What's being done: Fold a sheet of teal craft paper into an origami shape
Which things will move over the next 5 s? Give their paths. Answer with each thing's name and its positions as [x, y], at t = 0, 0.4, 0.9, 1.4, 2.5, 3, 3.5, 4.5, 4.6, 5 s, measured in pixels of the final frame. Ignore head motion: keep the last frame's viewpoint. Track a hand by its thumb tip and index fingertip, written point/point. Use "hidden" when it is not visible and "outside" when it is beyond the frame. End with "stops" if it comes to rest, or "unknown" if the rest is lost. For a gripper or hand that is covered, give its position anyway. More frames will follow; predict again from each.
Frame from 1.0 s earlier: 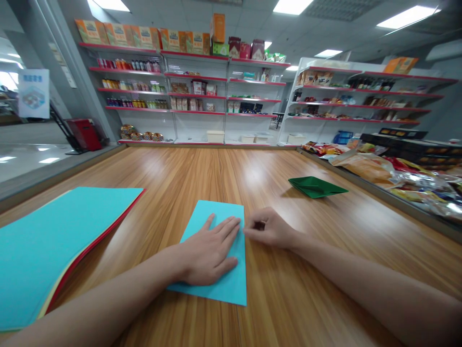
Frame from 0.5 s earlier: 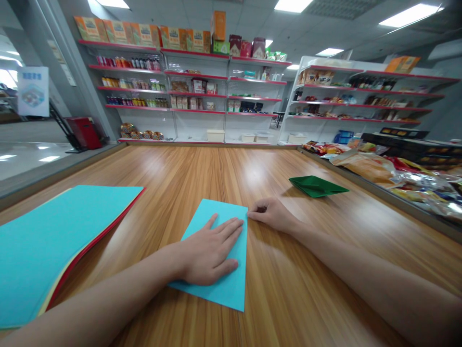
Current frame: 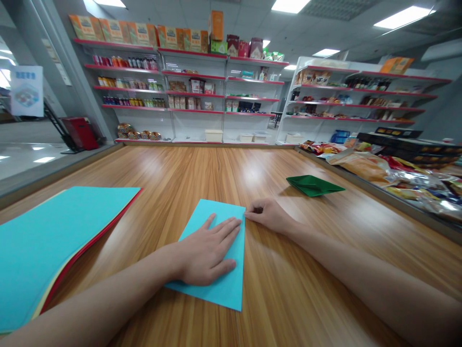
right hand: [246, 214]/[248, 219] [244, 227]/[252, 230] [246, 251]/[256, 256] [245, 281]/[254, 287] [241, 263]/[253, 267] [247, 234]/[254, 239] [243, 251]/[252, 257] [250, 230]/[260, 235] [252, 227]/[261, 232] [255, 221]/[264, 225]

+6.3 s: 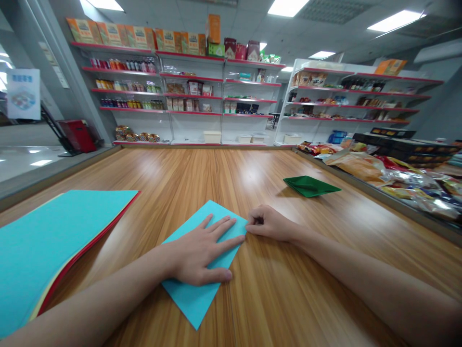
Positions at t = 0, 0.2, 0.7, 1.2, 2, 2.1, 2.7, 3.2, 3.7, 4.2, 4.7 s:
right hand: [248, 229]/[254, 232] [251, 223]/[258, 226] [250, 222]/[254, 226] [256, 211]/[258, 215] [240, 249]/[252, 251] [239, 251]/[251, 254] [234, 284]/[241, 292] [222, 323]/[233, 327] [219, 295]/[224, 299] [213, 302]/[218, 301] [220, 289]/[221, 293]

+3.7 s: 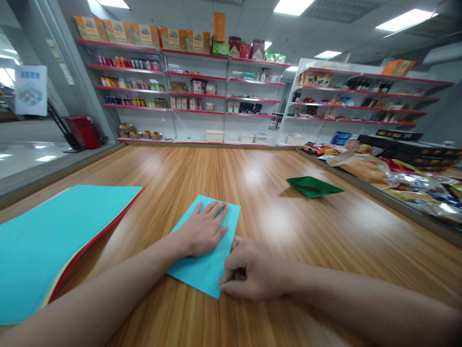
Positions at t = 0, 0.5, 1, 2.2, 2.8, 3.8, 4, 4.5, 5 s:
folded teal paper sheet: [206, 239] [206, 240] [206, 240] [206, 246] [207, 252] [209, 249] stops
right hand: [224, 288]/[229, 293] [219, 295]/[223, 295] [225, 283]/[226, 287] [240, 240]/[244, 242] [251, 224]/[252, 226] [238, 245]/[244, 251] [230, 273]/[236, 275] [238, 247]/[242, 252] [245, 224]/[250, 228]

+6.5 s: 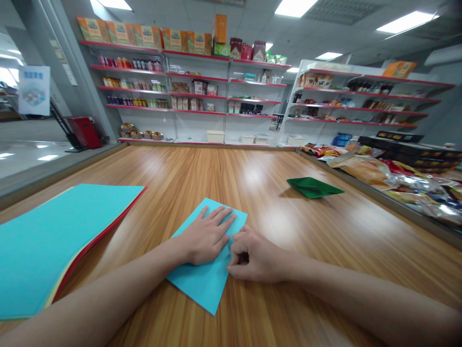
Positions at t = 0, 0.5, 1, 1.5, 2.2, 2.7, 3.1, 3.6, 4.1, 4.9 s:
right hand: [234, 268]/[245, 273] [219, 303]/[230, 307] [213, 321]/[220, 315] [220, 304]/[229, 308] [228, 279]/[235, 282] [238, 250]/[244, 252] [244, 227]/[251, 230] [243, 224]/[250, 226] [246, 224]/[250, 225] [245, 218]/[245, 219]

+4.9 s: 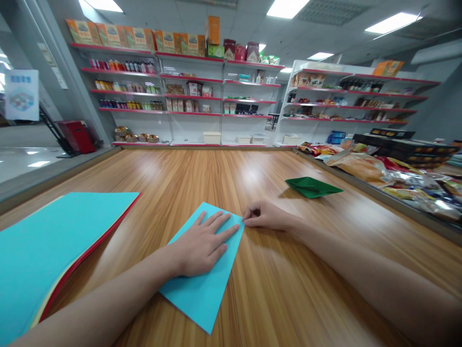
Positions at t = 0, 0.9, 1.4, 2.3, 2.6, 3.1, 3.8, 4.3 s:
folded teal paper sheet: [204, 256] [207, 251] [231, 210] [220, 212] [221, 213] [225, 211] [226, 212] [221, 236]
left hand: [229, 248]/[242, 228] [242, 257]/[246, 230] [226, 248]/[234, 225] [187, 184]/[185, 179] [199, 197]/[198, 196] [197, 201]/[199, 201] [196, 199]/[193, 187] [220, 234]/[222, 211]
right hand: [246, 225]/[246, 225] [242, 213]/[246, 212] [266, 194]/[264, 193] [251, 206]/[248, 209] [249, 205]/[244, 208] [253, 202]/[248, 202] [252, 205]/[249, 208] [245, 224]/[256, 233]

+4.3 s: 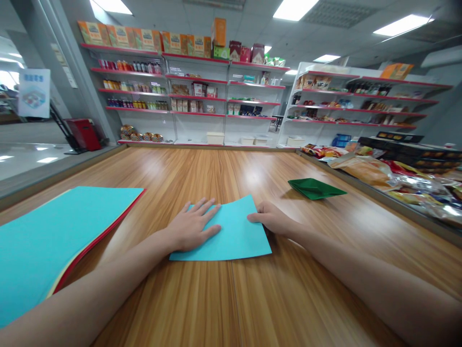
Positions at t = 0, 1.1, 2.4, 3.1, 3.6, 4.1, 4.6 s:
folded teal paper sheet: [222, 230] [233, 232] [223, 234] [225, 224] [237, 216] [241, 218] [237, 226]
left hand: [221, 229]/[223, 207] [222, 249]/[230, 214] [224, 218]/[223, 223] [219, 210]/[224, 215] [226, 207]/[227, 197] [225, 213]/[229, 221] [223, 206]/[225, 195]
right hand: [246, 220]/[256, 229] [258, 202]/[262, 213] [239, 220]/[233, 197] [239, 208]/[231, 201] [244, 210]/[244, 186] [246, 213]/[256, 182] [241, 220]/[249, 185]

